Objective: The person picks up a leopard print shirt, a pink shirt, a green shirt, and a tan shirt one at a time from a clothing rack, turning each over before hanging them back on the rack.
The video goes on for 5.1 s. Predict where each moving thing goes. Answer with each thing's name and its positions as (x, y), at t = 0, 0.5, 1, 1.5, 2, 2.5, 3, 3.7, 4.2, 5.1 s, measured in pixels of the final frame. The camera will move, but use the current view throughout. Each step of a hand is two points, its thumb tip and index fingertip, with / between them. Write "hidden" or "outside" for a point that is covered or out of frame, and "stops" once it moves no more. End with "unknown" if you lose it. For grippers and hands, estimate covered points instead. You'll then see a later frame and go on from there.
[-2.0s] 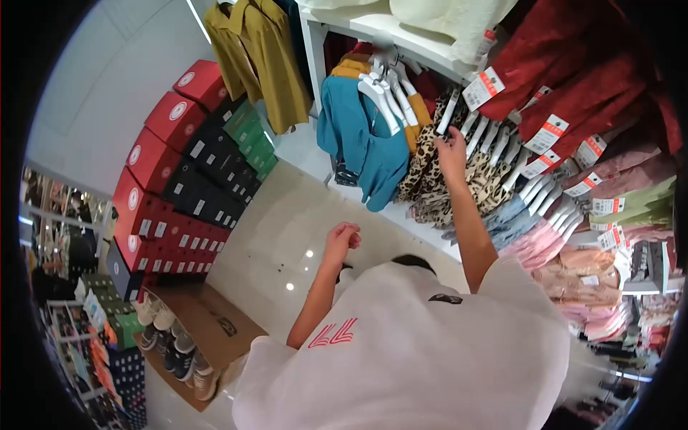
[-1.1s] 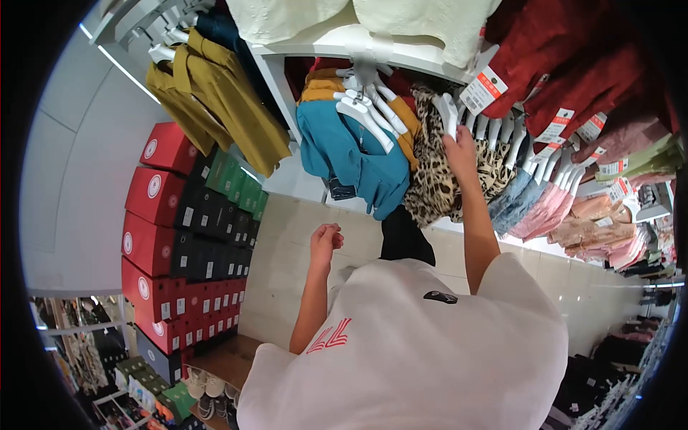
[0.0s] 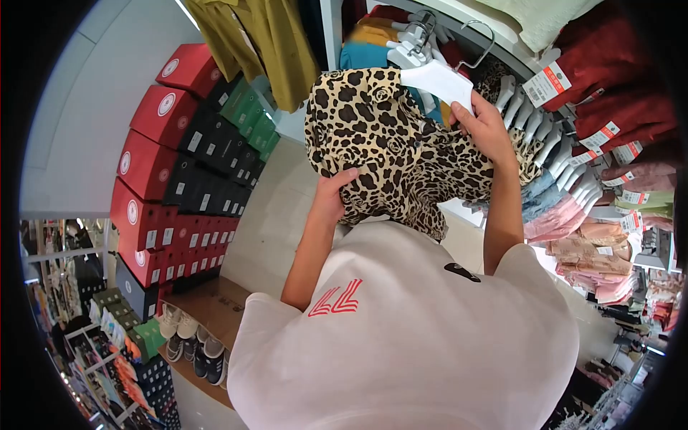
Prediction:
leopard print shirt: (396, 161) (391, 169) (388, 163) (407, 128) (407, 134) (410, 180) (344, 134) (297, 120) (359, 137) (380, 192)
left hand: (355, 171)/(359, 148) (342, 165)/(353, 148) (350, 176)/(348, 163) (329, 189)/(329, 176) (330, 164)/(340, 157) (324, 152)/(286, 118) (259, 87)/(251, 78) (218, 99)/(207, 99) (313, 139)/(304, 134) (334, 186)/(317, 165)
right hand: (453, 102)/(449, 98) (443, 118)/(439, 114) (457, 125)/(453, 98) (500, 104)/(497, 97) (490, 109)/(489, 102) (433, 156)/(428, 135) (421, 124)/(398, 123) (394, 164)/(379, 168) (386, 168)/(378, 154) (409, 157)/(415, 146)

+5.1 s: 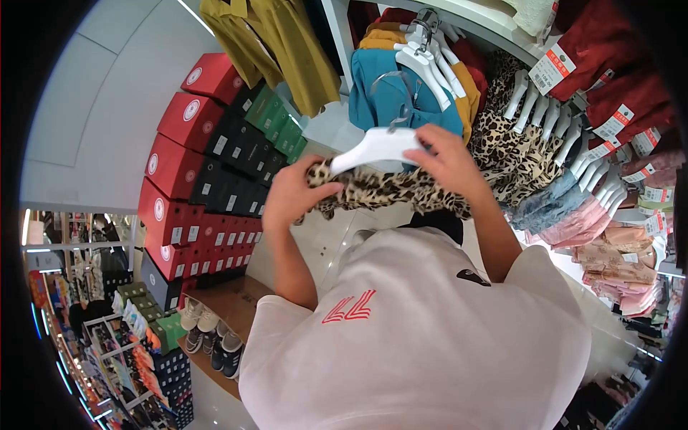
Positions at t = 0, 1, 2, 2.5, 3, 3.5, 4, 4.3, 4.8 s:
leopard print shirt: (382, 190) (451, 205) (578, 342) (597, 358) (635, 349) (647, 342) (652, 326) (655, 316) (658, 312)
pink collared shirt: hidden hidden (630, 281) (630, 281) (630, 281) (630, 281) (630, 281) (630, 281) (637, 258)
left hand: (338, 184)/(322, 165) (409, 212)/(406, 205) (522, 287)/(522, 287) (571, 304)/(571, 305) (624, 295)/(620, 300) (638, 299)/(641, 289) (638, 296)/(641, 284) (628, 298)/(628, 287) (629, 300)/(629, 290)
right hand: (408, 154)/(417, 143) (489, 203)/(501, 172) (584, 361)/(591, 350) (592, 374)/(595, 369) (620, 365)/(624, 360) (640, 342)/(642, 339) (653, 308)/(655, 303) (650, 293)/(652, 288) (648, 280)/(648, 273)

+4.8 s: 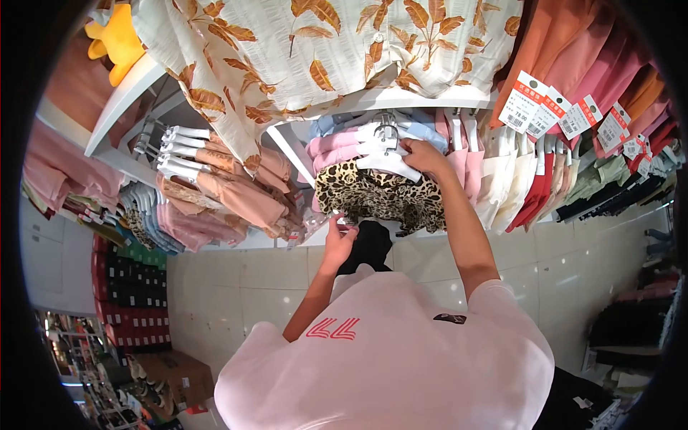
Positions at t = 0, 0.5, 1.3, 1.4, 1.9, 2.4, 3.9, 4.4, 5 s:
pink collared shirt: (342, 157) (430, 168) (483, 254) (476, 246) (445, 219) (500, 289) (479, 256) (475, 252) (461, 262)
left hand: (355, 229)/(342, 215) (370, 234)/(362, 222) (432, 234)/(446, 196) (437, 233)/(446, 207) (415, 203)/(418, 202) (436, 339)/(471, 316) (414, 253)/(416, 249) (388, 221)/(395, 214) (399, 196)/(403, 194)
right hand: (401, 156)/(400, 146) (445, 171)/(452, 161) (539, 264)/(547, 254) (543, 247)/(552, 239) (507, 221)/(519, 214) (555, 211)/(552, 201) (560, 226)/(551, 229) (560, 233)/(552, 234) (527, 195)/(533, 197)

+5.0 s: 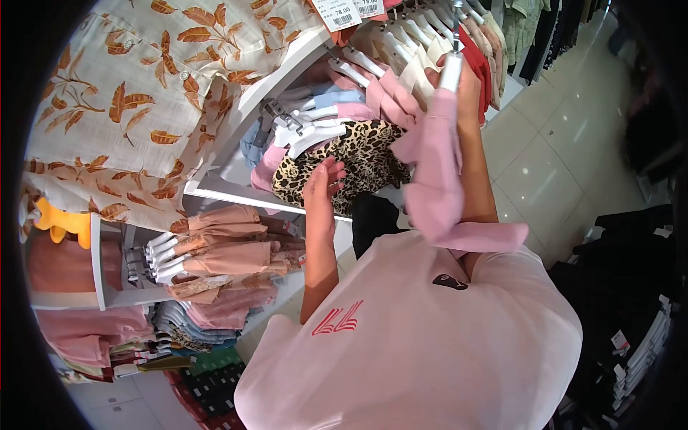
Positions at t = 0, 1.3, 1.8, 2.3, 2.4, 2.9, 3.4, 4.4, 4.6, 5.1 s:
pink collared shirt: (435, 177) (374, 154) (475, 150) (526, 101) (540, 89) (572, 32) outside outside outside outside
left hand: (322, 165)/(332, 159) (308, 199)/(298, 184) (399, 153)/(395, 135) (476, 100)/(474, 86) (490, 83)/(488, 72) (539, 30)/(532, 22) outside outside outside outside
right hand: (432, 68)/(443, 66) (454, 129)/(449, 130) (537, 167)/(530, 167) (581, 115)/(578, 108) (591, 103)/(587, 99) (614, 50)/(609, 46) (593, 10)/(584, 4) outside outside outside

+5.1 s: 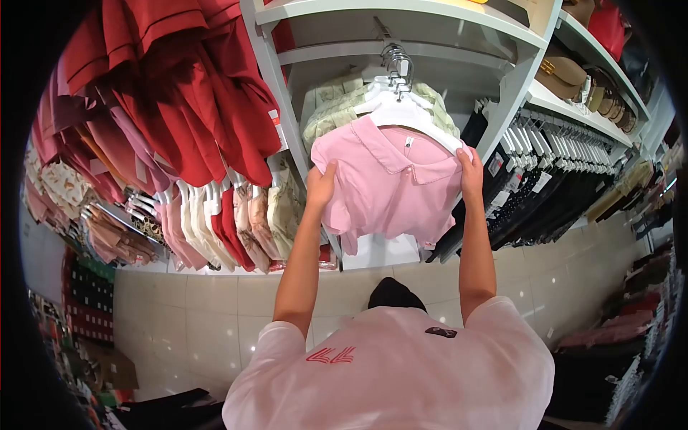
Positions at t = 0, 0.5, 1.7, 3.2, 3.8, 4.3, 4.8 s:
pink collared shirt: (389, 185) (369, 174) stops
light green patterned shirt: (342, 118) (342, 118) (475, 223) (382, 240) (359, 248) (343, 232) (360, 234)
left hand: (335, 163)/(334, 165) (320, 223)/(320, 225) (367, 233)/(374, 233) (383, 270)/(380, 254) (289, 273)/(270, 248) (324, 300)/(323, 290) (313, 305)/(310, 303)
right hand: (461, 149)/(459, 146) (429, 107)/(422, 101) (550, 187)/(559, 169) (343, 192)/(344, 190) (307, 199)/(277, 226) (347, 141)/(303, 165) (315, 164)/(296, 183)

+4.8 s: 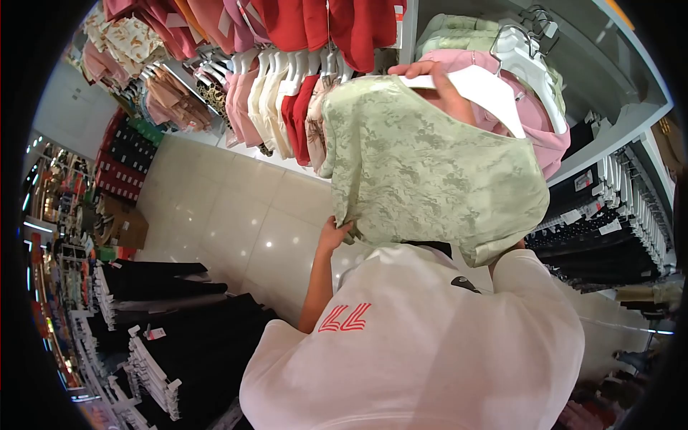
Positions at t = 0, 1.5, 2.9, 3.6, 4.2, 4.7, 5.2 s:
light green patterned shirt: (435, 172) (310, 170) (207, 177) (198, 121) (195, 98) (192, 90) (193, 98)
left hand: (353, 222)/(350, 219) (248, 175)/(246, 167) (189, 175)/(188, 173) (184, 93)/(184, 91) (203, 65)/(204, 64) (194, 77)/(199, 72) (197, 76)/(198, 73)
right hand: (440, 64)/(408, 75) (396, 196)/(390, 198) (226, 149)/(231, 142) (219, 116)/(224, 111) (203, 92)/(209, 87) (198, 73)/(204, 68) (199, 81)/(208, 76)

